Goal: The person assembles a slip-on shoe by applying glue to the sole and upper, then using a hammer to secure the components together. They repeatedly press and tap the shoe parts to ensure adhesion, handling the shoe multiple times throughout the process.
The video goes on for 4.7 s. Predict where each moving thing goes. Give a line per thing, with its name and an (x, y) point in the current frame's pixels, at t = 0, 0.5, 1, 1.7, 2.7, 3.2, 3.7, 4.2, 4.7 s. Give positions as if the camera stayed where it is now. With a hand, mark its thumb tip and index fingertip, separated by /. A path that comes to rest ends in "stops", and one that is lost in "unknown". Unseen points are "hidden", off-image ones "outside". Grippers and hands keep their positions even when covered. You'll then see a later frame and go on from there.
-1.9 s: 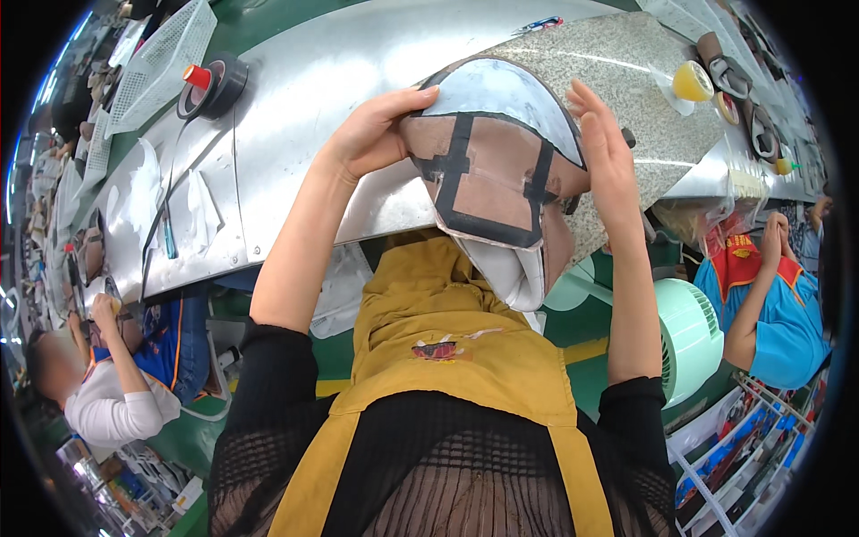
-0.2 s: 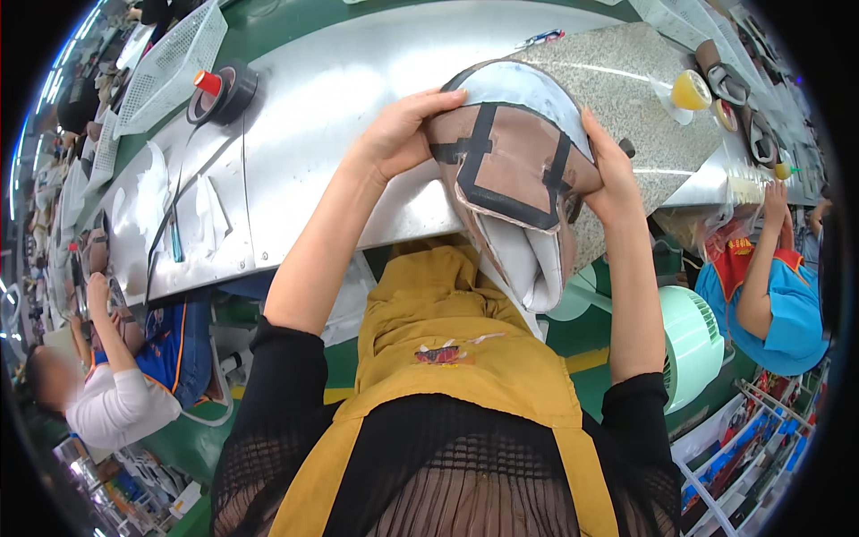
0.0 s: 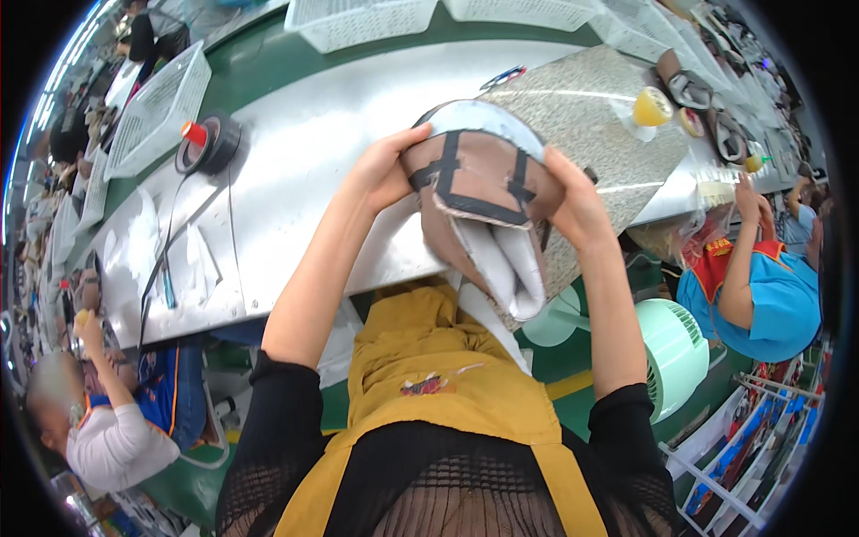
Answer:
brown shoe upper with black tape: (483, 195) (492, 191) (494, 194) (469, 190) (460, 207) stops
left hand: (424, 123)/(445, 131) (425, 114)/(452, 124) (424, 130)/(444, 135) (405, 130)/(430, 134) (390, 164)/(403, 157) (392, 171)/(403, 160) (385, 168)/(404, 157) stops
right hand: (551, 146)/(526, 144) (543, 149)/(531, 136) (553, 150)/(535, 142) (530, 146)/(511, 141) (506, 160)/(496, 152) (500, 154)/(486, 146) (497, 157)/(484, 146) (497, 152)/(480, 141) (501, 149)/(481, 140)

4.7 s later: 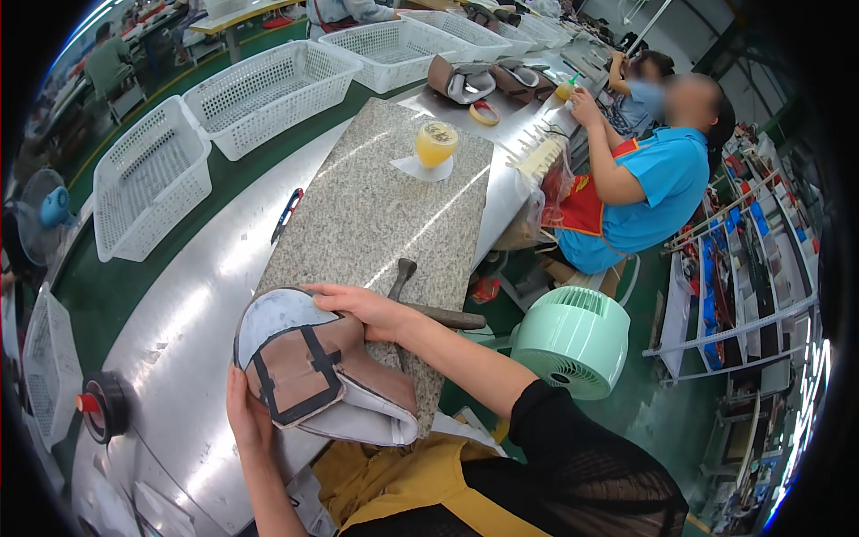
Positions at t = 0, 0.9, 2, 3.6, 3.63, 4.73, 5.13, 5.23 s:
brown shoe upper with black tape: (315, 369) (314, 367) (320, 386) (301, 370) (306, 380) (386, 484) (404, 443) (401, 440)
left hand: (236, 372)/(247, 351) (240, 370)/(242, 347) (290, 428)/(312, 395) (312, 426)/(323, 409) (298, 437)/(310, 424) (378, 475)/(366, 450) (386, 410)/(377, 400) (386, 398)/(378, 389)
right hand: (315, 300)/(297, 295) (331, 276)/(320, 268) (420, 416)/(401, 398) (395, 357)/(383, 332) (397, 355)/(384, 332) (403, 437)/(380, 411) (404, 392)/(403, 378) (411, 383)/(410, 367)

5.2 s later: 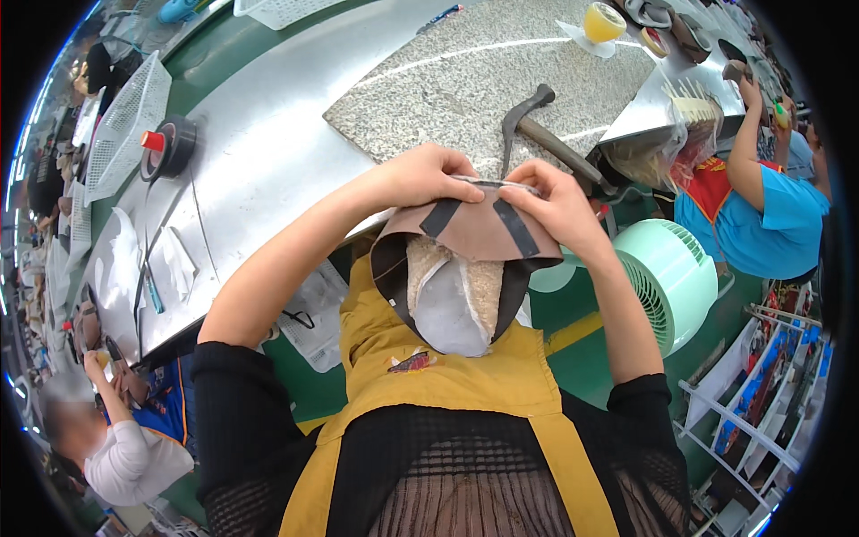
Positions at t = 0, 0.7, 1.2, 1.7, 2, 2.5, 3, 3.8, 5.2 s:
brown shoe upper with black tape: (463, 258) (444, 275) (444, 275) (444, 275) (447, 279) (477, 262) stops
yellow glue bottle: (603, 23) (601, 28) (566, 27) (697, 80) (647, 128) (560, 160) (572, 146) (543, 143) (585, 34)
small white fabric scrap: (587, 40) (587, 40) (539, 50) (528, 43) stops
left hand: (475, 198)/(468, 193) (489, 113)/(486, 93) (507, 69)/(521, 59) (444, 94)/(461, 86) (392, 253)/(408, 222) (467, 228)/(473, 213) (468, 227)/(481, 211) (465, 215)/(482, 192) (438, 231)/(458, 210)
right hand: (508, 193)/(512, 184) (582, 26)/(597, 7) (560, 16)/(566, 7) (712, 73)/(679, 60) (682, 109)/(622, 89) (557, 198)/(547, 82) (563, 175)/(544, 80) (534, 179)/(502, 74) (568, 35)/(581, 6)

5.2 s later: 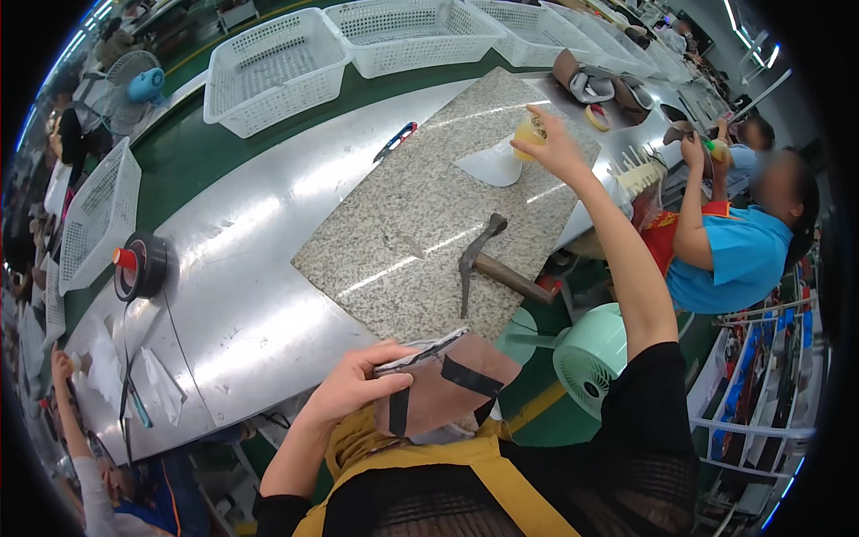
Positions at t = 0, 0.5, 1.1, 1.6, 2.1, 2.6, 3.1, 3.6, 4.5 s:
brown shoe upper with black tape: (443, 387) (444, 388) (405, 393) (405, 393) (405, 393) (405, 393) (404, 410) (496, 422) (522, 426)
yellow glue bottle: (529, 137) (497, 147) (506, 145) (557, 123) (540, 128) (546, 133) stops
small white fabric scrap: (491, 165) (491, 165) (474, 179) (522, 144) (519, 135) (519, 150) (519, 150) hidden hidden
left hand: (408, 380)/(422, 355) (412, 388)/(426, 358) (449, 216)/(453, 192) (506, 178)/(504, 157) (502, 160)/(499, 137) (375, 431)/(393, 353) (387, 428)/(389, 370) (527, 423)/(521, 411) (558, 390)/(560, 396)
right hand: (513, 144)/(526, 108) (484, 161)/(491, 120) (494, 158)/(499, 117) (542, 130)/(557, 93) (526, 132)/(543, 99) (499, 380)/(468, 333) (431, 423)/(416, 386) (546, 402)/(527, 391) (565, 419)/(548, 415)

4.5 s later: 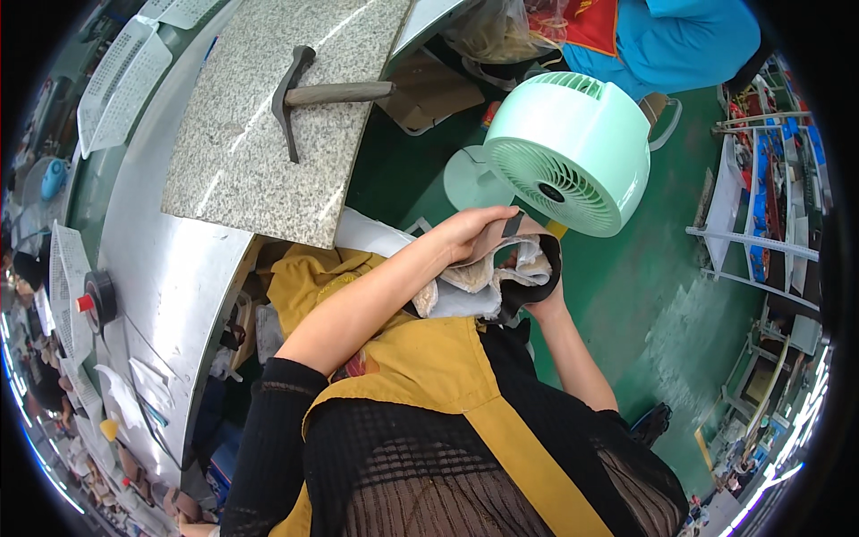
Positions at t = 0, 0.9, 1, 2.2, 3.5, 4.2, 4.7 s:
brown shoe upper with black tape: (499, 268) (363, 281) (365, 279) (362, 235) (360, 246) (361, 244) (352, 244)
hammer with wooden handle: (311, 95) (311, 95) (311, 95) (306, 97) (350, 190) (334, 178) (342, 192)
left hand: (513, 208)/(523, 216) (310, 288)/(308, 271) (311, 281)/(309, 265) (315, 214)/(318, 196) (310, 227)/(312, 208) (311, 232)/(306, 224) (342, 281)/(341, 244)
right hand: (547, 245)/(523, 246) (359, 234)/(363, 229) (361, 229)/(365, 224) (334, 119)/(332, 92) (347, 202)/(329, 182) (336, 208)/(317, 181) (340, 212)/(325, 193)

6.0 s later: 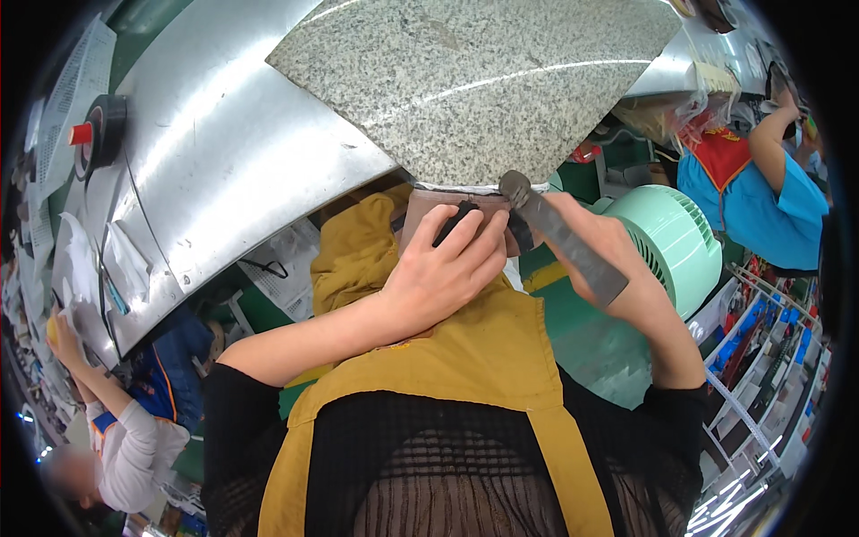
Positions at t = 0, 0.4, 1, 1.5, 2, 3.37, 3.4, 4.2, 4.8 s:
brown shoe upper with black tape: (472, 222) (474, 221) (475, 222) (479, 225) (477, 231) (646, 264) (649, 241) (448, 70) (450, 65)
hammer with wooden handle: (564, 238) (573, 202) (578, 203) (591, 244) (621, 186) (546, 182) (546, 182) hidden hidden
left hand: (474, 262)/(491, 241) (473, 264)/(491, 241) (474, 263)/(492, 240) (470, 260)/(491, 238) (465, 268)/(486, 243) (398, 317)/(385, 276) (391, 315)/(376, 275) (358, 229)/(352, 200) unknown
right hand: (559, 241)/(548, 197) (559, 226)/(543, 187) (556, 233)/(544, 205) (580, 232)/(563, 203) (579, 160)/(568, 140) (794, 256)/(771, 217) (815, 244)/(792, 200) (503, 171)/(497, 122) (491, 174)/(486, 114)

